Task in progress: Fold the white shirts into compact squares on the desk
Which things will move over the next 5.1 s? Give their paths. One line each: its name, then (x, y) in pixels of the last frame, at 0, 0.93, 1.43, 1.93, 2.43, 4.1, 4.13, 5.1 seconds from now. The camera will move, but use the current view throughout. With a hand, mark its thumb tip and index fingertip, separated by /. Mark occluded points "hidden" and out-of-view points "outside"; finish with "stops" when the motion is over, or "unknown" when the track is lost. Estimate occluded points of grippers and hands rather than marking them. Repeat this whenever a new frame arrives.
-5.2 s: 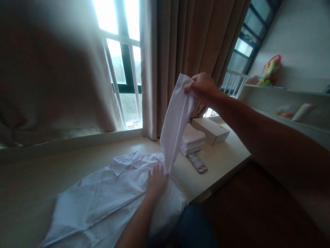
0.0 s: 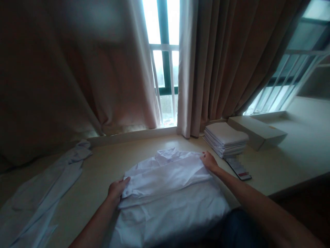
white collared shirt: (170, 194) (172, 195) (172, 192) (172, 187) (172, 188) (170, 191) (170, 190) (179, 178)
right hand: (202, 158)/(202, 154) (213, 170)/(212, 168) (191, 168)/(198, 159) (189, 159)/(195, 152) (188, 159)/(194, 151) (210, 172)/(211, 169) (211, 173)/(211, 169) (211, 172)/(211, 172)

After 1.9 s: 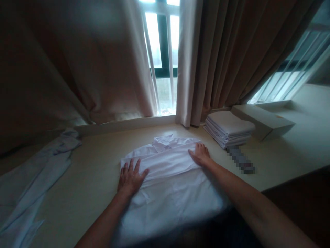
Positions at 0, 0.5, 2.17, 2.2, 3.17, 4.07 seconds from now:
white collared shirt: (170, 179) (170, 180) (168, 184) (168, 183) (178, 170) (175, 173)
right hand: (189, 151)/(195, 143) (188, 150)/(194, 142) (212, 164)/(212, 161) (212, 165)/(212, 160) (213, 164)/(213, 164) (209, 166)/(209, 158)

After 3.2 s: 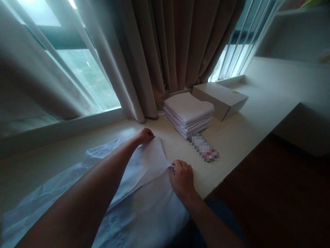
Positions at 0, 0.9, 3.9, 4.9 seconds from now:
white collared shirt: (116, 200) (112, 205) (110, 217) (119, 209)
right hand: (172, 167)/(172, 167) (166, 173)/(166, 161) (166, 181)/(164, 173) (144, 158)/(153, 142)

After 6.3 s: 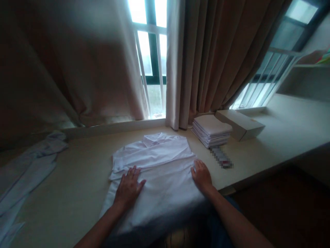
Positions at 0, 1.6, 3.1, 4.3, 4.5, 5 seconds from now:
right hand: (193, 168)/(194, 161) (200, 162)/(201, 165) (199, 160)/(199, 163) (197, 163)/(199, 161) (197, 165)/(197, 157) (188, 166)/(187, 162)

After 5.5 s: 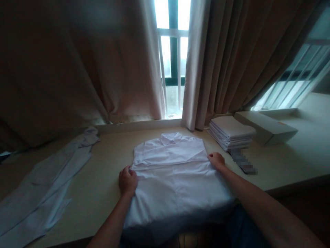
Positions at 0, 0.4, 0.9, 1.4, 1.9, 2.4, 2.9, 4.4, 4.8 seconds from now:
left hand: (132, 169)/(130, 166) (135, 169)/(132, 166) (143, 169)/(139, 163) (143, 169)/(139, 162) (143, 168)/(138, 162) (143, 169)/(136, 163) (142, 168)/(135, 163) (152, 177)/(150, 166) (153, 168)/(150, 159)
right hand: (208, 155)/(209, 157) (212, 154)/(211, 154) (210, 164)/(208, 161) (197, 154)/(202, 148) (192, 150)/(199, 143) (196, 150)/(200, 144) (204, 172)/(209, 163) (193, 171)/(196, 160) unknown

